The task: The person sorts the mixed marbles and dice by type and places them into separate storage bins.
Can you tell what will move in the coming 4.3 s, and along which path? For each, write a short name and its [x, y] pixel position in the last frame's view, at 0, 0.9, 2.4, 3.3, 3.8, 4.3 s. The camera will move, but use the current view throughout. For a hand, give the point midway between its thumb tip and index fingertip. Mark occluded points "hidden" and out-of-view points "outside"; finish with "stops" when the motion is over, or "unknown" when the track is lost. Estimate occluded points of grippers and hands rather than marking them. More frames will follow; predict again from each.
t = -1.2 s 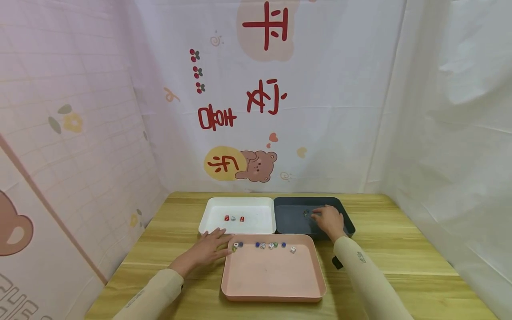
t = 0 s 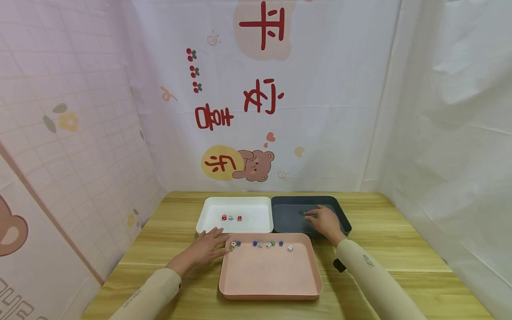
blue marble: [281, 244] [281, 244] [281, 244] [281, 245] [279, 243] [284, 233]
right hand: [308, 218] [300, 221] [284, 244] [283, 251] [282, 247] [287, 236]

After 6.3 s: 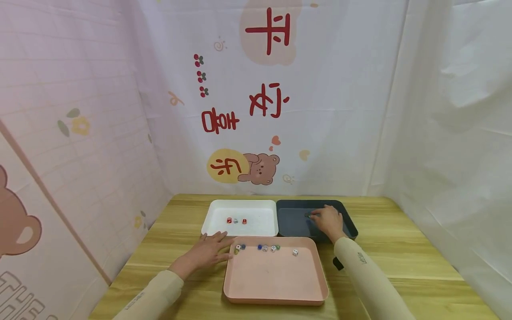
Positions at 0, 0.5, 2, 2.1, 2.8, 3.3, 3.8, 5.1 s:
right hand: [313, 217] [315, 219] [310, 231] [310, 232] [312, 243] unknown

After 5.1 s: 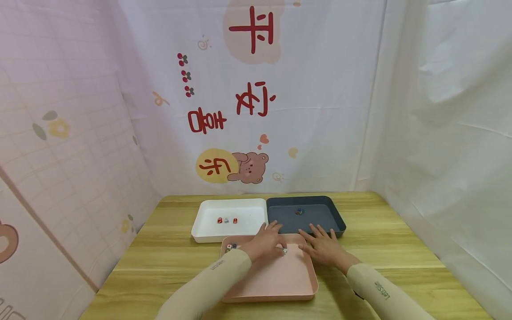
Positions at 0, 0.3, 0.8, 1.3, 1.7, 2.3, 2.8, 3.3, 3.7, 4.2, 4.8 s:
white die: [285, 251] [281, 248] [254, 223] [221, 214] [213, 219] [215, 222] [215, 221] [216, 222] stops
left hand: [286, 254] [282, 251] [255, 226] [222, 217] [212, 221] [214, 224] [215, 223] [216, 222] [220, 223] [236, 227] [254, 245]

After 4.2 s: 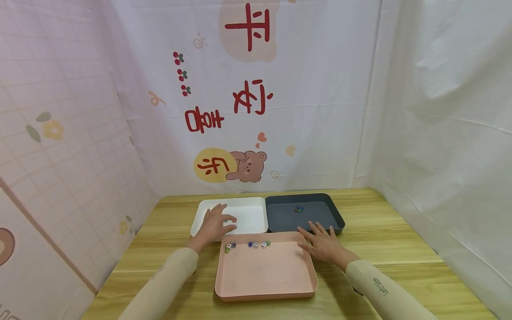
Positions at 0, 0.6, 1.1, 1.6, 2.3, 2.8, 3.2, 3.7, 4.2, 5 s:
pale lavender die: [255, 245] [255, 245] [255, 245] [256, 246] [253, 240] [247, 229] [234, 220] [222, 214] [219, 219] [219, 220]
left hand: [235, 226] [254, 244] [258, 247] [258, 248] [253, 242] [246, 232] [234, 224] [222, 216] [219, 221] [219, 221]

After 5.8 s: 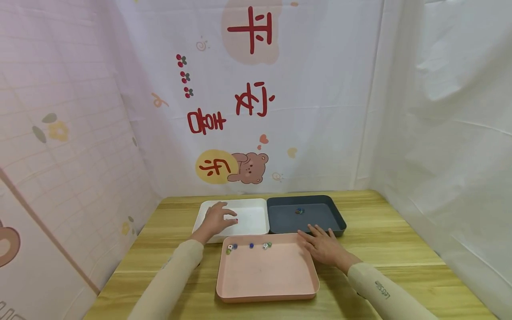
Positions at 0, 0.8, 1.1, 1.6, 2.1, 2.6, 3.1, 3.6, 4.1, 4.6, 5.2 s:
white die: [265, 246] [265, 246] [265, 246] [265, 246] [266, 246] [263, 240] [254, 226] [239, 219] [225, 220] [226, 220] [225, 226]
left hand: [236, 221] [261, 239] [265, 242] [266, 249] [265, 250] [263, 242] [255, 230] [239, 222] [225, 223] stops

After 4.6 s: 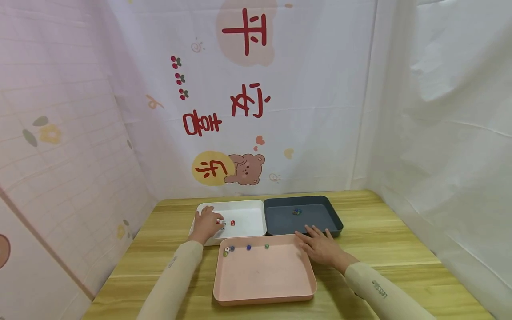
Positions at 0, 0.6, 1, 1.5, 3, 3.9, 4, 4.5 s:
green marble: [266, 246] [266, 246] [266, 246] [266, 246] [266, 246] [269, 250] [268, 249] [280, 227]
left hand: [223, 225] [221, 223] [221, 225] [221, 239] [220, 248] unknown

